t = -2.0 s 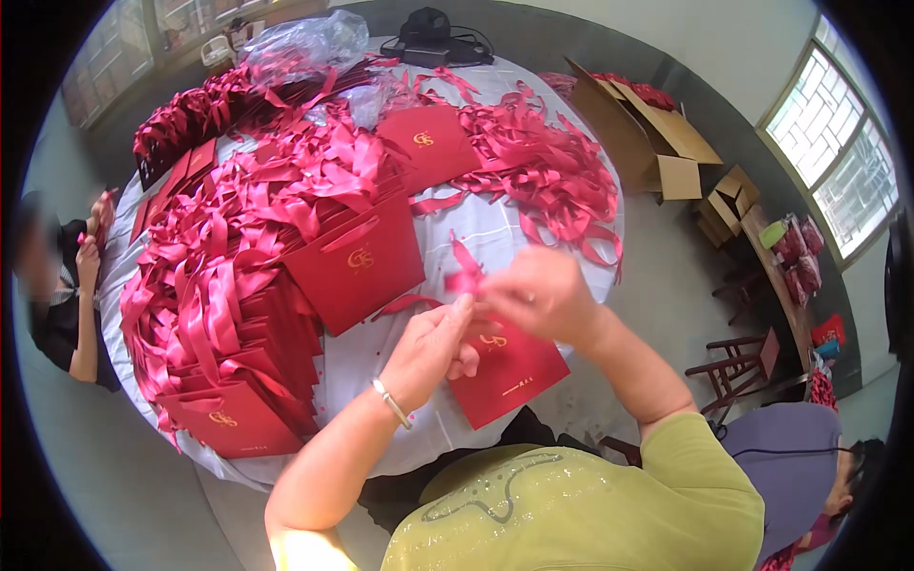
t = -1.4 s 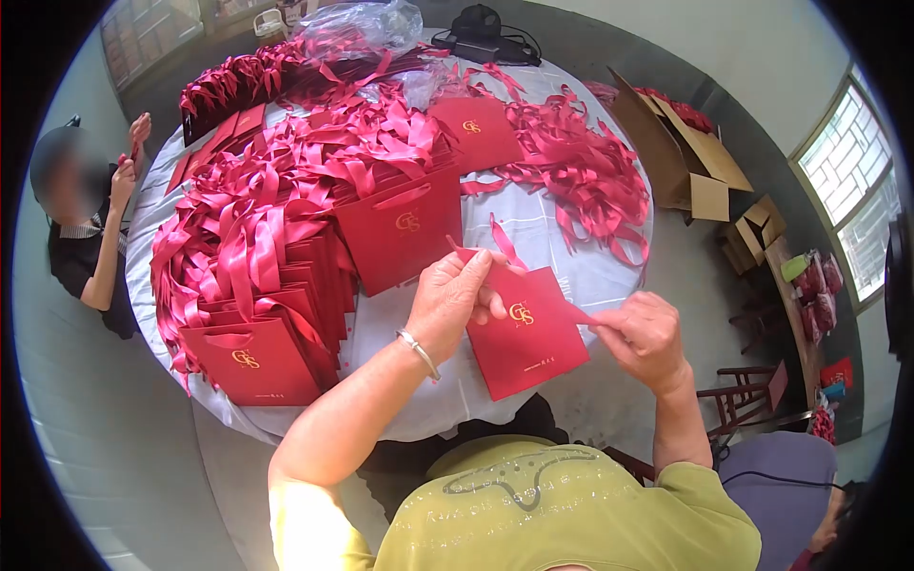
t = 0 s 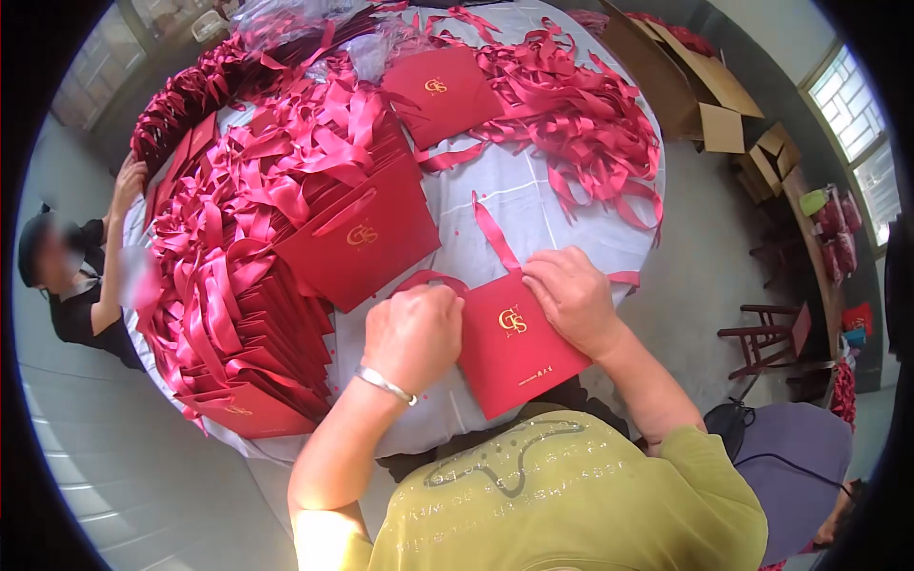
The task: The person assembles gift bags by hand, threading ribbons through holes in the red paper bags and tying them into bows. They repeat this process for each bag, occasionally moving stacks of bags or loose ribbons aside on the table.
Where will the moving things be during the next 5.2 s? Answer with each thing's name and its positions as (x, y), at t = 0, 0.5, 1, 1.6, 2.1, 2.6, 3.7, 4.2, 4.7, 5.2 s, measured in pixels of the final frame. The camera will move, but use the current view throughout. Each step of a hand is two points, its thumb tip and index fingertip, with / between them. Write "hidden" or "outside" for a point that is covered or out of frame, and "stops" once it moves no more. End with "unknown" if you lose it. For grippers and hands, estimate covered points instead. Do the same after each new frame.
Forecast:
red paper gift bag with gold logo: (517, 343) (534, 346) (554, 352) (539, 361) (520, 346) (514, 348) (523, 353) (513, 354) (514, 361) (511, 363)
pink satin ribbon: (617, 278) (633, 279) (634, 282) (635, 292) (628, 281) hidden (567, 305) (556, 309) (548, 310) (544, 306)
left hand: (461, 306)/(443, 315) (478, 280)/(456, 282) (491, 334)/(496, 318) (521, 328)/(524, 292) (509, 301)/(515, 289) (505, 297)/(507, 289) (523, 311)/(513, 299) stops
right hand: (531, 280)/(534, 269) (541, 289)/(545, 277) (548, 300)/(549, 289) (558, 295)/(561, 283) (558, 300)/(554, 285) (537, 307)/(537, 296) (520, 288)/(510, 289) (498, 262)/(496, 250) (479, 208)/(481, 202) (529, 229)/(538, 233)

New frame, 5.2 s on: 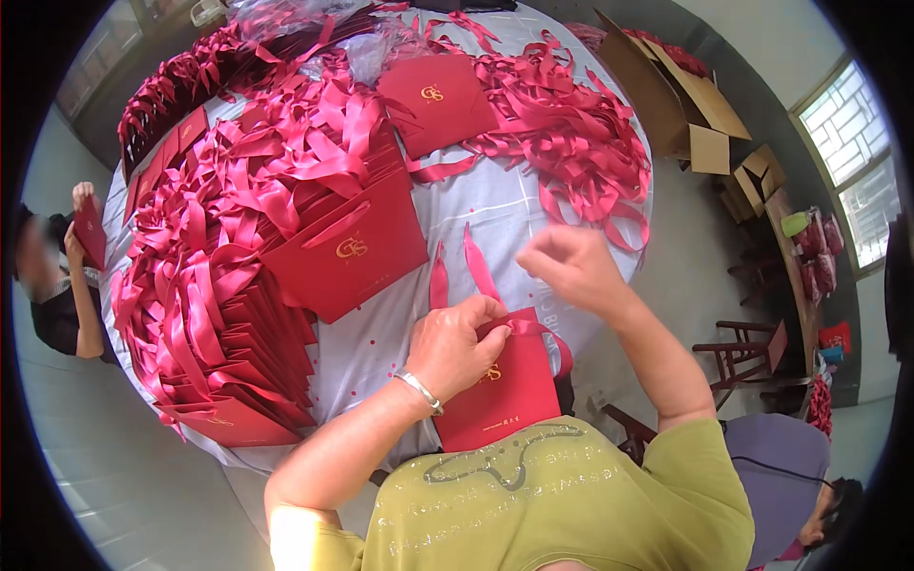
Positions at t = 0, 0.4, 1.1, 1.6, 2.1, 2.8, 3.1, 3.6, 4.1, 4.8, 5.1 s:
red paper gift bag with gold logo: (497, 383) (497, 381) (497, 381) (495, 382) (501, 376) (518, 370) (512, 373) (509, 375) (523, 378) stops
pink satin ribbon: (531, 327) (532, 331) (537, 345) (571, 349) (494, 293) (513, 290) (509, 291) (510, 293) (489, 268) (544, 371) (538, 375)
left hand: (505, 328)/(495, 314) (505, 326)/(498, 314) (505, 327)/(496, 314) (495, 322)/(493, 314) (470, 325)/(474, 312) (471, 331)/(482, 325) (471, 327)/(480, 328) (469, 325)/(478, 325) (474, 335)/(478, 335) (494, 352)/(478, 343) (490, 364)/(497, 345)
right hand: (521, 250)/(528, 253) (550, 354)/(559, 341) (579, 381)/(568, 372) (630, 360)/(615, 342) (515, 323)/(514, 311) (522, 323)/(520, 309) (504, 336)/(506, 329) (502, 339)/(503, 339) (485, 336)/(489, 322) (500, 336)/(485, 330) (496, 335)/(479, 317)

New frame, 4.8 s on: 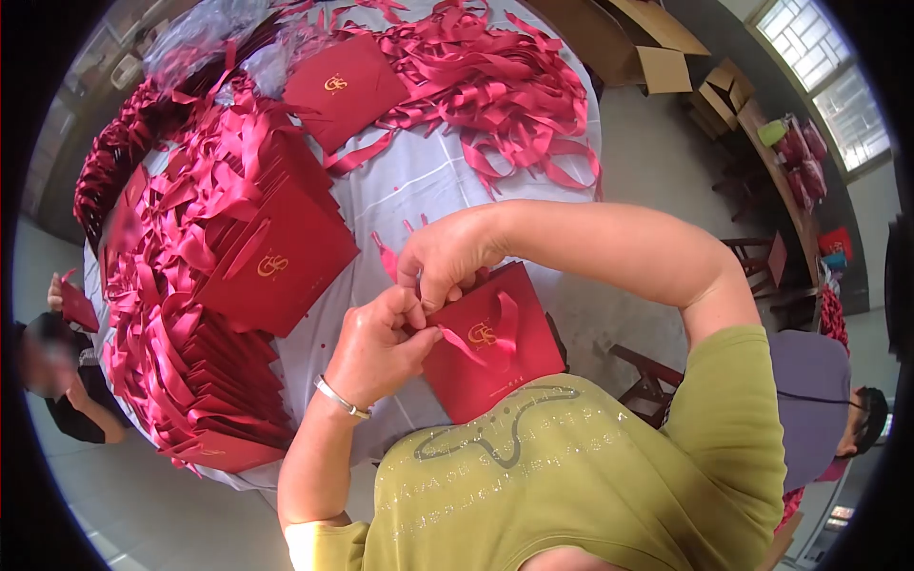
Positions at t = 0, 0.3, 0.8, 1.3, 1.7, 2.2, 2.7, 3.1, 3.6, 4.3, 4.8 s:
red paper gift bag with gold logo: (490, 344) (489, 346) (492, 346) (486, 344) (462, 251) (278, 293) stops
pink satin ribbon: (500, 340) (495, 345) (471, 307) (467, 305) (440, 207) (244, 278) (252, 281) stops
red paper gift bag with gold logo: (343, 90) (343, 90) (343, 90) (343, 90) (343, 90) (343, 90) (343, 90) (335, 89) (378, 19) (442, 333) (425, 364)
left hand: (435, 333)/(415, 327) (434, 345)/(436, 325) (444, 345)/(431, 310) (426, 316)/(399, 307) (315, 273)/(327, 277) (137, 366)/(150, 334) (404, 317)/(395, 316) (427, 324)/(418, 317) (403, 299)/(400, 290) (381, 309)/(378, 302) (404, 306)/(382, 312)
right hand: (437, 315)/(425, 310) (434, 315)/(417, 298) (392, 211)/(390, 200) (482, 247)/(497, 242) (498, 195)/(503, 192) (270, 249)/(266, 211) (405, 159)/(403, 139) (352, 134)/(346, 69) (368, 43)/(374, 22) (434, 393)/(437, 360) (420, 387)/(416, 360)

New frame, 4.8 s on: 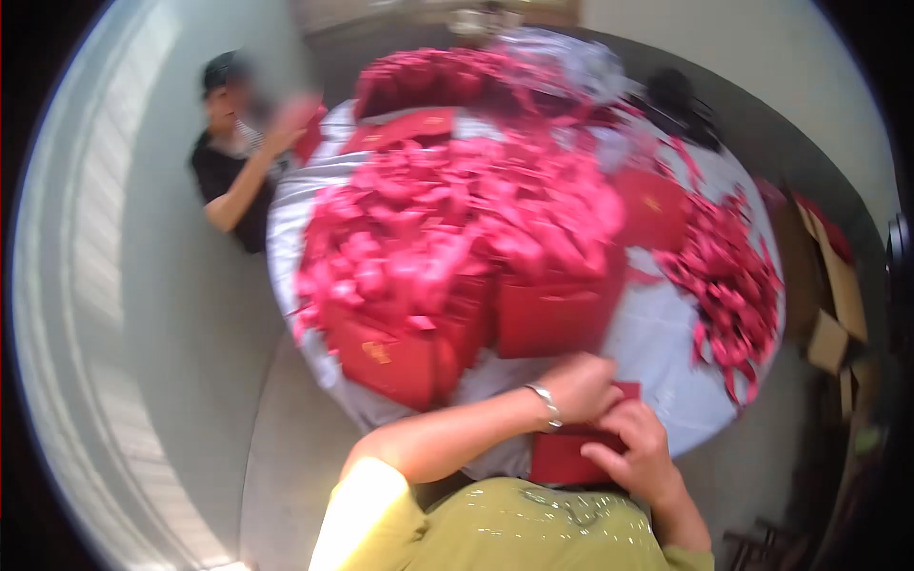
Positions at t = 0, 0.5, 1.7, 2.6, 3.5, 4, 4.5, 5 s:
red paper gift bag with gold logo: (583, 437) (585, 437) (585, 437) (591, 441) (595, 444) (599, 454) (600, 455) (592, 452)
pink satin ribbon: hidden (640, 276) (664, 388) (668, 416) (642, 404) (662, 438) (634, 429) (635, 414)
left hand: (617, 392)/(597, 384) (616, 399)/(604, 389) (610, 393)/(603, 386) (612, 394)/(619, 401) (619, 403)/(620, 400) (629, 423)/(625, 403) (627, 418)/(621, 403) (622, 411)/(622, 397)
right hand: (590, 446)/(608, 427) (664, 278)/(664, 269) (666, 384)/(671, 389) (646, 404)/(651, 398) (636, 404)/(645, 397) (626, 408)/(618, 407) (634, 360)/(636, 348) (655, 441)/(659, 415)

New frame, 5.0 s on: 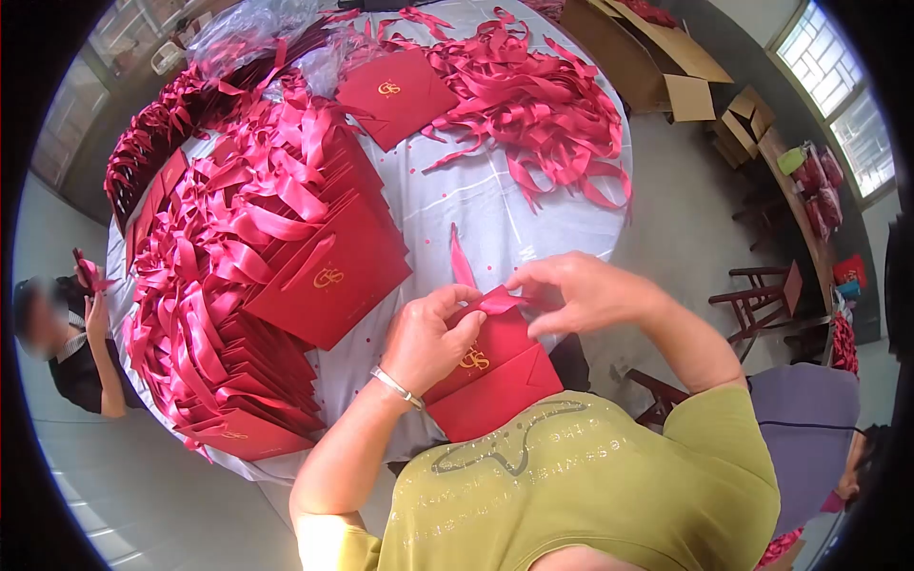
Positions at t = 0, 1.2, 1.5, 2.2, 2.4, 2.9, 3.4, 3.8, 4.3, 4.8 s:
red paper gift bag with gold logo: (487, 367) (481, 369) (482, 369) (514, 354) (509, 356) (504, 359) (505, 362) (520, 357) (530, 359) (535, 359)
pink satin ribbon: (500, 303) (505, 308) (459, 279) (491, 279) (481, 281) (481, 281) (462, 259) (555, 326) (562, 333) (541, 329)
left hand: (477, 315)/(468, 300) (463, 313)/(451, 295) (454, 321)/(453, 301) (453, 323)/(468, 314) (453, 323)/(466, 320) (452, 325)/(462, 323) (454, 327)/(460, 325) (478, 341)/(457, 322) (500, 345)/(483, 327) (495, 343)/(496, 329)
right hand: (534, 324)/(522, 292) (499, 264)/(487, 257) (487, 304)/(478, 294) (516, 282)/(506, 265) (500, 302)/(489, 292) (482, 331)/(481, 324) (471, 326)/(478, 307) (479, 313)/(471, 309) (485, 327)/(467, 321) (478, 306)/(467, 284)

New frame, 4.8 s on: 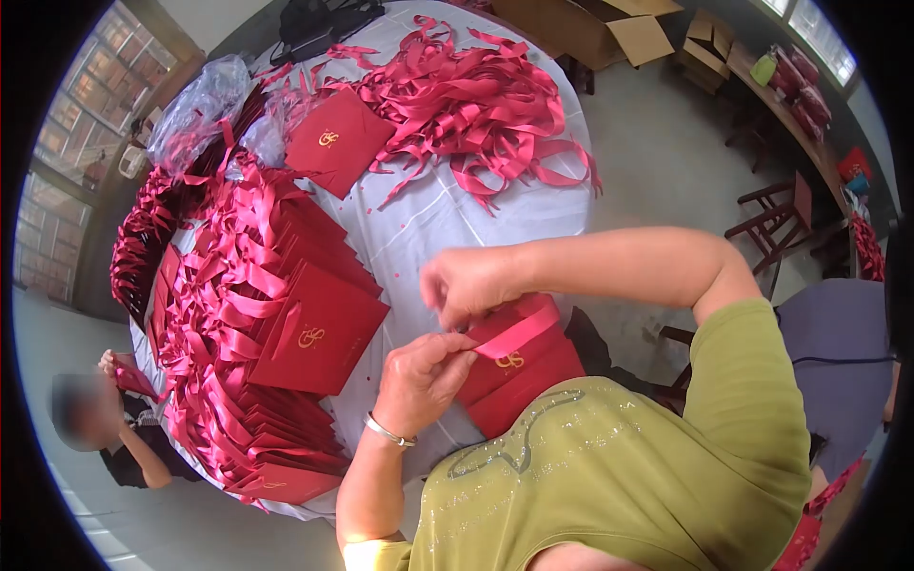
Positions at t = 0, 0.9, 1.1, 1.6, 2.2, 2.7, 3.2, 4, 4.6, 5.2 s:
red paper gift bag with gold logo: (514, 365) (507, 369) (507, 372) (509, 370) (515, 372) (518, 376) (524, 375) (527, 378) (538, 385) (535, 388)
pink satin ribbon: (518, 333) (498, 332) (499, 333) (497, 331) (503, 336) (507, 338) (509, 337) (514, 341) (526, 350) (520, 348)
left hand: (470, 359)/(468, 345) (471, 354)/(465, 343) (470, 355)/(467, 344) (470, 352)/(458, 334) (476, 357)/(463, 338) (479, 360)/(469, 342) (482, 361)/(471, 344) (488, 366)/(476, 346) (499, 374)/(488, 353) (496, 374)/(493, 358)
right hand: (449, 327)/(437, 307) (441, 263)/(447, 256) (435, 262)/(445, 255) (433, 270)/(435, 259) (437, 259)/(443, 259) (435, 267)/(440, 259) (437, 260)/(445, 260) (450, 272)/(449, 262) (456, 270)/(463, 268) (452, 248)/(460, 250)

